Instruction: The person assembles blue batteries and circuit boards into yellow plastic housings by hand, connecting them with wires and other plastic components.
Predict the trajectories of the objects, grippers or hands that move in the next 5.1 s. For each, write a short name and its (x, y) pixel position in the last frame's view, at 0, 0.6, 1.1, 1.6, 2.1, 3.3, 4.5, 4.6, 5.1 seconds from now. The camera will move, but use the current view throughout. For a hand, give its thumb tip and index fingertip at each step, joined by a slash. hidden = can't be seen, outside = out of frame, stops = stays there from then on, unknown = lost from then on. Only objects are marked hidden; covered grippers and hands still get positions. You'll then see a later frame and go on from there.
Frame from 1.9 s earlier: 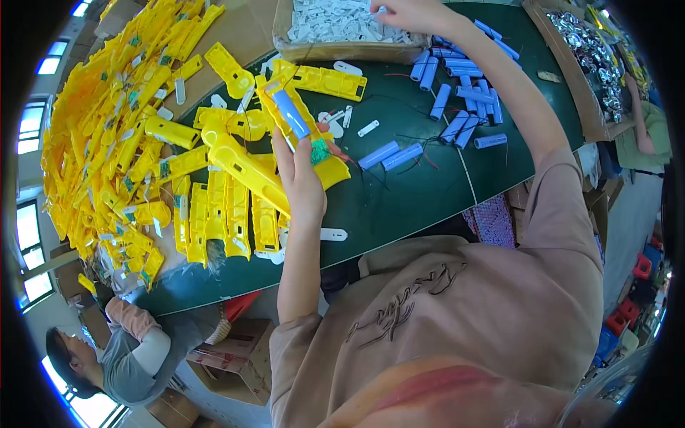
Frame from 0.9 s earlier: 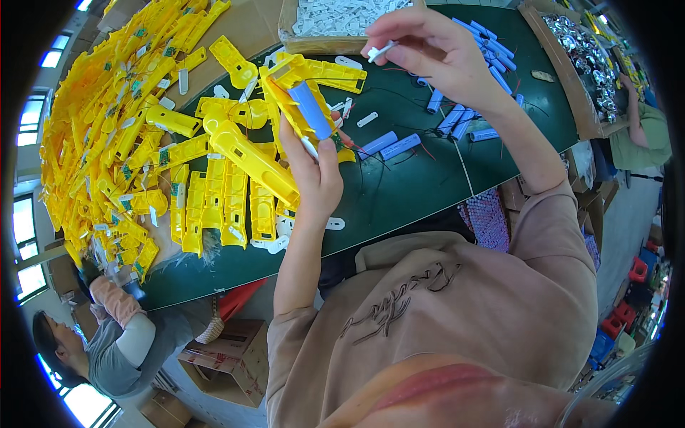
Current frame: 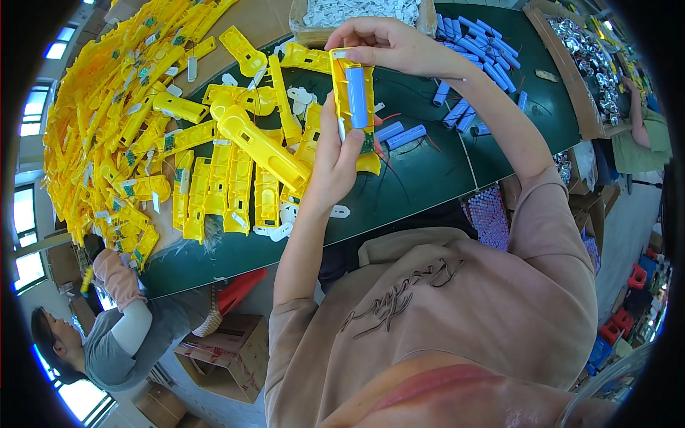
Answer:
yellow housing with blue battery: (354, 98) (343, 94) (411, 51) outside outside stops
yellow housing with circuit board: hidden hidden hidden hidden (169, 116) (184, 62) (293, 56) (294, 60) (321, 91)
small white plastic clip: (341, 55) (328, 50) hidden hidden hidden hidden hidden hidden hidden
white wired module: hidden hidden hidden hidden hidden (354, 164) outside outside (357, 39)
left hand: (355, 132)/(344, 89) (346, 120)/(338, 85) (347, 106)/(333, 67) (176, 91)/(166, 85) (171, 106)/(161, 120) (225, 92)/(222, 37) (264, 67)/(308, 63) (266, 70)/(307, 66) (312, 113)/(323, 101)
right hand: (345, 59)/(329, 51) (357, 86)/(337, 56) (400, 38)/outside outside outside (309, 142)/(278, 64) (448, 21)/outside (441, 20)/outside (377, 43)/(342, 25)

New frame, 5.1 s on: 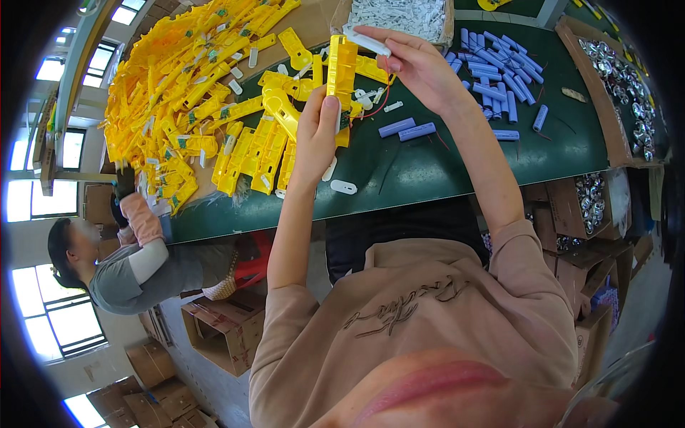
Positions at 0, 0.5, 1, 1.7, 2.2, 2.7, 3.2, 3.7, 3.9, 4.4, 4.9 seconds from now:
yellow housing with circuit board: (340, 81) (370, 112) (378, 115) (369, 98) (346, 88) (333, 82) (345, 72) (343, 79) stops
white wired module: (367, 42) (395, 83) hidden hidden hidden hidden hidden hidden hidden hidden hidden
left hand: (329, 96)/(344, 91) (355, 123)/(367, 128) (359, 118)/(379, 126) (351, 111)/(365, 92) (341, 106)/(341, 87) (339, 91)/(337, 80) (349, 85)/(342, 71) (342, 91)/(346, 77) stops
right hand: (382, 45)/(358, 32) (407, 46)/(383, 61) (402, 62)/(378, 79) (391, 88)/(381, 75) (362, 103)/(370, 107) (351, 107)/(357, 105) (360, 111)/(357, 99) (458, 79)/(445, 68) (456, 84)/(450, 77) (431, 72)/(424, 68) (424, 82)/(421, 70)

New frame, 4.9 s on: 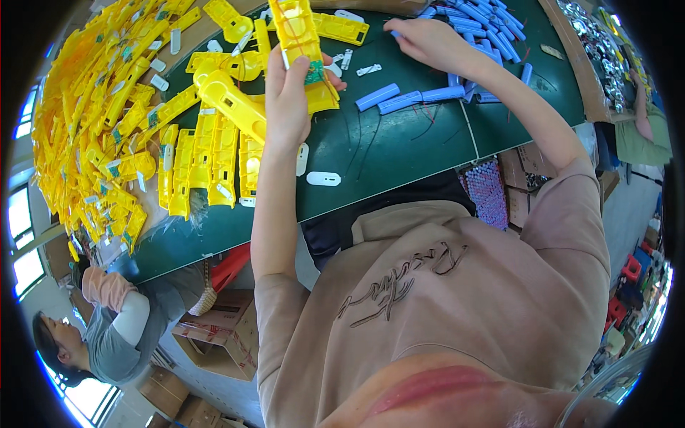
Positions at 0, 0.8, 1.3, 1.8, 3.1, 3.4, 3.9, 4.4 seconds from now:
yellow housing with circuit board: (301, 45) (309, 48) (301, 47) (285, 50) (289, 52) (291, 50) (304, 44) (306, 44)
small white plastic clip: hidden hidden hidden hidden outside (373, 19) (337, 6) outside
blue battery with wires: (397, 33) (314, 37) (305, 41) (282, 39) (287, 39) (289, 37) (308, 40) (317, 50)
left hand: (303, 59)/(307, 43) (324, 63)/(322, 48) (318, 60)/(316, 52) (293, 64)/(294, 53) (299, 64)/(297, 52) (300, 62)/(299, 50) (319, 68)/(303, 45) (325, 78)/(293, 46)
right hand: (395, 38)/(390, 24) (305, 8)/(313, 12) (298, 12)/outside outside outside (382, 28)/(359, 10) (353, 3)/(352, 0) outside

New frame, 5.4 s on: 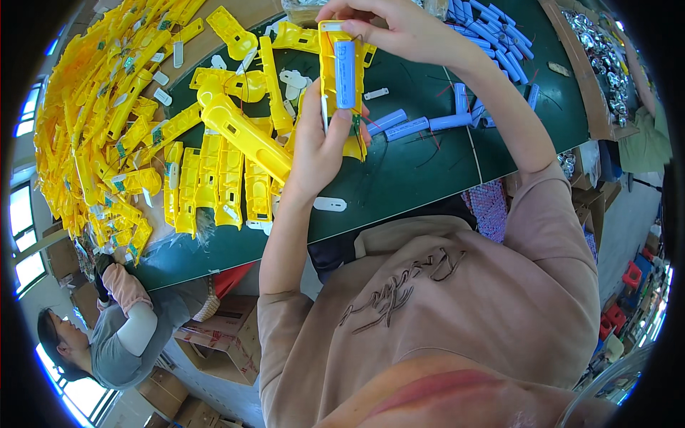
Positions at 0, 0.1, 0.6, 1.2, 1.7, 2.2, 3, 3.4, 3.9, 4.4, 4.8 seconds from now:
yellow housing with circuit board: (341, 81) (340, 80) (330, 78) outside outside outside stops
yellow housing with circuit board: hidden hidden hidden hidden (152, 50) (143, 29) (325, 29) (219, 29) (368, 66) (414, 90) (406, 93)
small white plastic clip: (333, 27) (333, 26) (313, 26) hidden hidden hidden hidden hidden hidden hidden hidden
blue battery with wires: (345, 74) (341, 71) (331, 68) outside hidden hidden hidden hidden hidden hidden hidden
white wired module: hidden hidden hidden hidden hidden hidden (419, 129) (454, 131) (426, 45) hidden hidden
left hand: (346, 108)/(344, 79) (341, 104)/(345, 82) (336, 101)/(333, 77) (192, 64)/(183, 51) (138, 74)/(126, 63) (148, 44)/(128, 34) (220, 26)/outside (195, 50)/(223, 18) (370, 117)/(352, 88) (392, 131)/(408, 123) (379, 129)/(404, 113)
right hand: (340, 31)/(322, 19) (350, 33)/(330, 16) (333, 85)/(317, 32) outside outside outside outside (466, 129)/(423, 63) (427, 18)/(412, 50) (468, 37)/(426, 37) (411, 66)/(400, 27)

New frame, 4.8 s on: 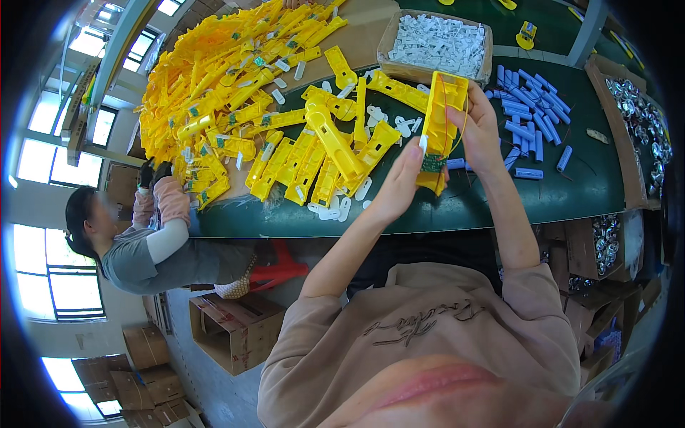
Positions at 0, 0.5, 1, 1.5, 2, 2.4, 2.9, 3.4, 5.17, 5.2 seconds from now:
yellow housing with circuit board: (442, 128) (403, 114) (390, 102) (372, 85) (372, 97) (369, 105) (361, 109) (406, 119) (365, 96) (366, 97)
blue battery with wires: (456, 164) (456, 164) hidden hidden hidden (427, 158) (417, 131) (414, 115) (364, 98) (365, 99)
left hand: (415, 144)/(440, 144) (396, 139)/(396, 109) (391, 125)/(385, 102) (368, 109)/(372, 91) (368, 111)/(361, 94) (371, 121)/(367, 104) (363, 124)/(358, 105) (414, 142)/(406, 115) (366, 124)/(363, 103) (366, 124)/(364, 103)
right hand: (442, 107)/(441, 82) (436, 120)/(426, 114) (403, 123)/(410, 125) (387, 124)/(393, 123) (411, 134)/(409, 127) (438, 159)/(437, 148) (424, 144)/(409, 131) (417, 111)/(415, 95) (436, 55)/(432, 51) (436, 56)/(432, 51)

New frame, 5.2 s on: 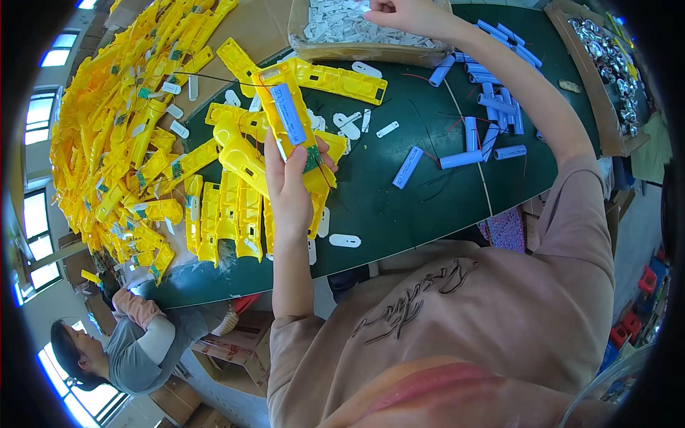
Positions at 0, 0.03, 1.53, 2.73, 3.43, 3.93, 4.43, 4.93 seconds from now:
yellow housing with circuit board: (292, 120) (294, 122) (396, 151) outside outside outside outside hidden
yellow housing with circuit board: hidden hidden hidden hidden (233, 57) (297, 93) (230, 112) (341, 124)
small white plastic clip: (364, 9) (364, 11) (375, 74) hidden hidden hidden hidden hidden
blue battery with wires: (288, 113) (289, 115) (376, 120) hidden hidden hidden hidden hidden
white wired module: hidden hidden hidden hidden hidden (341, 218) (445, 169) (384, 84)
left hand: (301, 148)/(287, 115) (302, 149)/(288, 115) (377, 161)/(370, 124) (169, 113)/(161, 109) (252, 78)/(222, 52) (240, 101)/(320, 58) (203, 136)/(244, 90) (341, 173)/(341, 150)
right hand: (371, 18)/(364, 12) (375, 21)/(365, 14) (403, 127)/(382, 70) outside (378, 10)/(351, 1) (385, 23)/(308, 8) (423, 182)/(378, 126) (398, 87)/(393, 125)

